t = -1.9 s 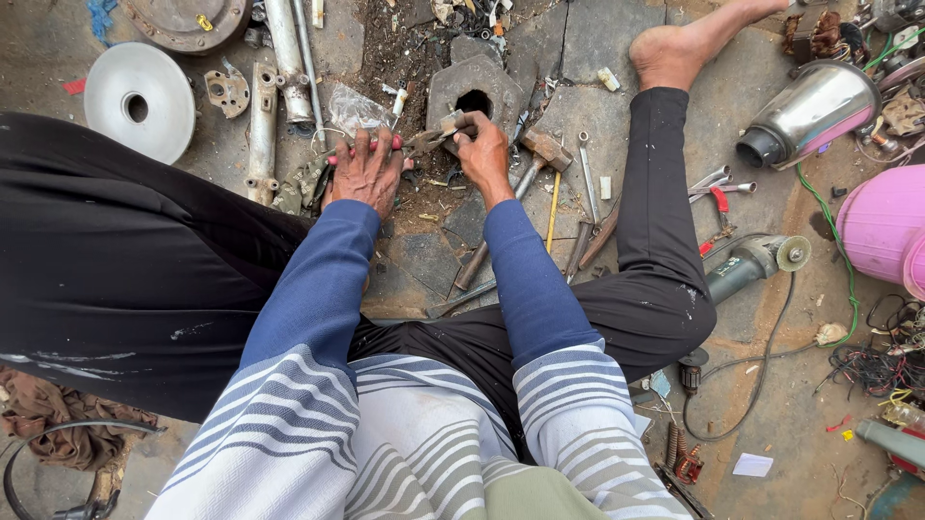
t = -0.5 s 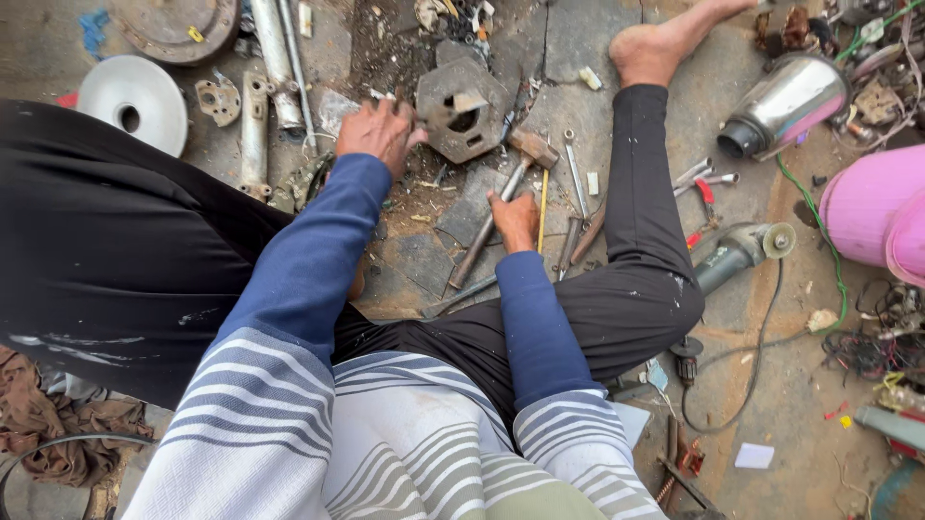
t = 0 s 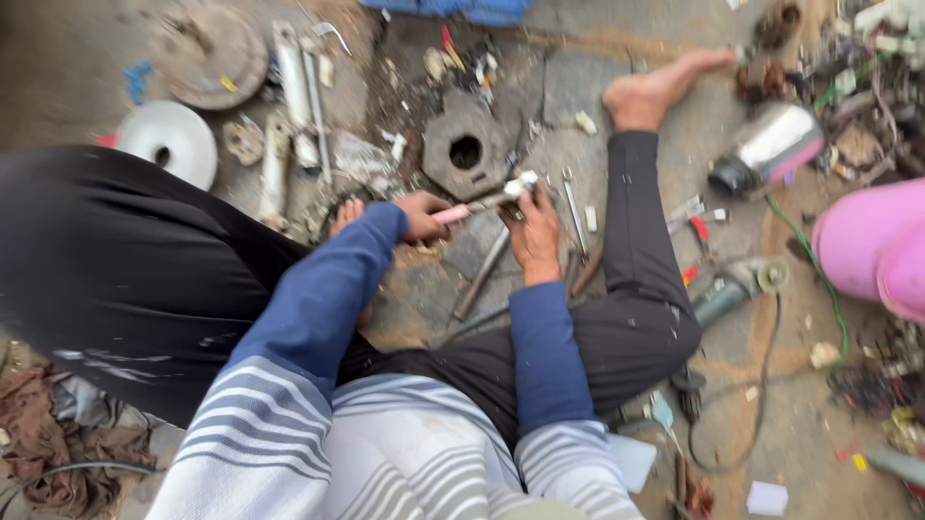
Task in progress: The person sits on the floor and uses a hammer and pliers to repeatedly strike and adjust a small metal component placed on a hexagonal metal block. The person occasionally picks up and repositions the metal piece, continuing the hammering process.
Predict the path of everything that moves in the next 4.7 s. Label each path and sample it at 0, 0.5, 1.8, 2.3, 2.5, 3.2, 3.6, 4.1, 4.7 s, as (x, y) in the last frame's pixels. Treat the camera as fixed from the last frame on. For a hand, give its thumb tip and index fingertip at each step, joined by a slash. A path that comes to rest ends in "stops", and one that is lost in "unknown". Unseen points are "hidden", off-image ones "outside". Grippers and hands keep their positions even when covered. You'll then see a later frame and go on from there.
pliers with red and pink handles: (468, 209) (424, 128) (376, 66) (372, 63) (371, 62) (362, 65) (373, 81) (333, 74) (341, 65)
small bent silvery metal piece: (520, 183) (533, 171) (503, 164) (484, 168) (483, 166) hidden hidden hidden hidden
left hand: (447, 235)/(452, 224) (397, 135)/(372, 125) (330, 80)/(323, 71) (333, 75)/(321, 71) (348, 72)/(323, 72) (350, 73)/(320, 79) (353, 79)/(311, 85) (316, 87)/(287, 85) (317, 91)/(282, 72)
right hand: (527, 192)/(527, 176) (535, 183)/(552, 158) (490, 185)/(515, 139) (489, 191)/(505, 144) (484, 185)/(502, 141) (576, 222)/(579, 195) (462, 128)/(480, 99) (494, 198)/(499, 183) (445, 200)/(455, 171)

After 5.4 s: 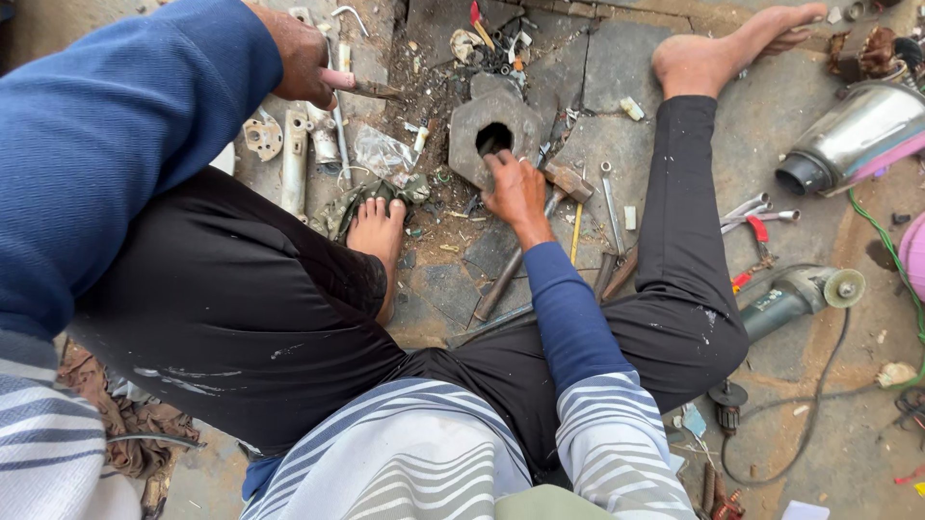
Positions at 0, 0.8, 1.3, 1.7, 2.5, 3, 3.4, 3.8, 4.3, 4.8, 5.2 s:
pliers with red and pink handles: (354, 84) (358, 84) (349, 83) (356, 86) (354, 82) (349, 86) (431, 111) (439, 192) (450, 207) (446, 200) (460, 219)
crumpled silvery wrapper: (383, 152) (383, 152) (383, 152) (383, 152) (383, 152) (383, 152) (383, 152) (383, 152) (383, 152) (409, 149) (399, 170)
left hand: (330, 105)/(295, 87) (331, 104)/(295, 84) (327, 106)/(296, 90) (329, 106)/(301, 85) (334, 103)/(307, 88) (323, 103)/(296, 91) (403, 152)/(412, 149) (427, 142)/(436, 99) (411, 117)/(408, 76) (396, 98)/(395, 62) (398, 99)/(399, 62)
right hand: (489, 194)/(487, 159) (514, 176)/(498, 149) (540, 166)/(514, 148) (520, 179)/(504, 147) (513, 181)/(500, 151) (480, 187)/(479, 163) (417, 168)/(388, 129) (418, 229)/(431, 207) (433, 218)/(433, 219) (435, 210)/(434, 207) (449, 226)/(448, 224)

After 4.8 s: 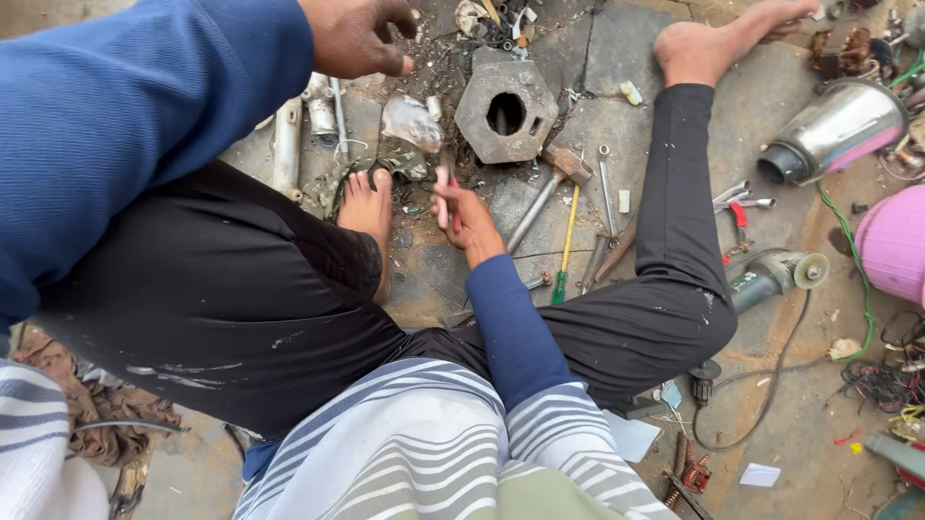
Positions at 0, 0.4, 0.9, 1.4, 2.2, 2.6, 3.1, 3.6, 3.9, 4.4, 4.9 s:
pliers with red and pink handles: (445, 178) (459, 197) (470, 192) (446, 195) (443, 133) (468, 153) (428, 86) (412, 73) stops
hexagonal metal block: (506, 113) (506, 113) (506, 113) (506, 113) (506, 113) (506, 113) (506, 113) (504, 109) (498, 97) (484, 112) (480, 125)
crumpled silvery wrapper: (412, 123) (408, 146) stops
left hand: (404, 68)/(402, 28) (405, 69)/(405, 28) (407, 64)/(408, 25) (401, 65)/(403, 27) (429, 136)/(417, 113) (458, 124)/(419, 120) (419, 90)/(426, 91) (410, 66)/(403, 90) (415, 64)/(400, 93) (417, 63)/(395, 94) (415, 80)/(389, 104)
right hand: (434, 188)/(433, 184) (448, 204)/(447, 202) (461, 194)/(462, 192) (439, 202)/(441, 201) (439, 159)/(421, 156) (474, 161)/(452, 164) (452, 158)/(488, 121) (471, 158)/(491, 124) (469, 132)/(497, 101) (454, 168)/(475, 129) (499, 121)/(521, 98)

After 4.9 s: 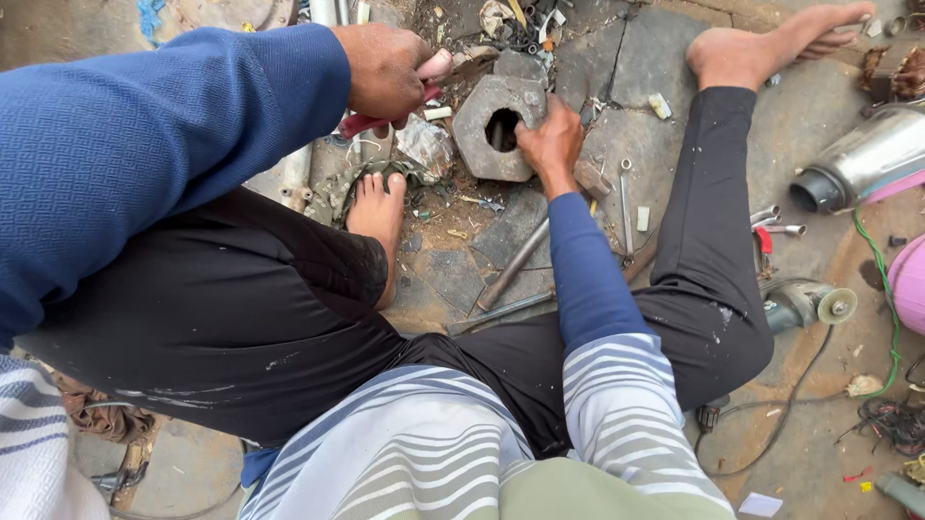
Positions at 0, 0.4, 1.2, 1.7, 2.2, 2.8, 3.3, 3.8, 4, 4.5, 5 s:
pliers with red and pink handles: (438, 72) (443, 80) (457, 88) (484, 110) (477, 130) (587, 67) (579, 74) (574, 75) (573, 78) (570, 80) hidden
hexagonal metal block: (503, 129) (505, 132) (510, 101) stops
small dark metal part: hidden hidden (727, 124) (613, 202) (607, 193) (606, 106) hidden hidden hidden hidden hidden
left hand: (439, 86)/(410, 109) (444, 86)/(410, 110) (455, 98)/(422, 98) (446, 121)/(446, 105) (450, 138)/(444, 117) (564, 86)/(557, 65) (575, 89)/(553, 40) (565, 111)/(542, 29) (563, 112)/(543, 29) (563, 113)/(543, 46) unknown
right hand: (523, 125)/(547, 102) (526, 121)/(548, 84) (700, 118)/(707, 109) (596, 210)/(611, 193) (592, 196)/(606, 180) (595, 122)/(605, 101) (580, 107)/(600, 75) (581, 111)/(588, 82) (579, 110)/(584, 96) (581, 116)/(586, 96) (614, 92)/(629, 85)

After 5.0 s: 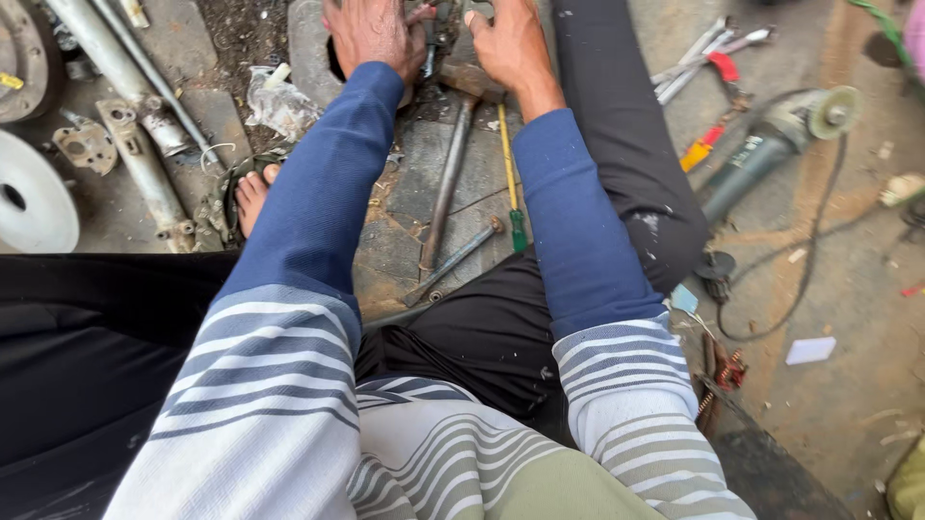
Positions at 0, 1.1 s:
right hand: (472, 12)/outside (570, 185)/(624, 170)

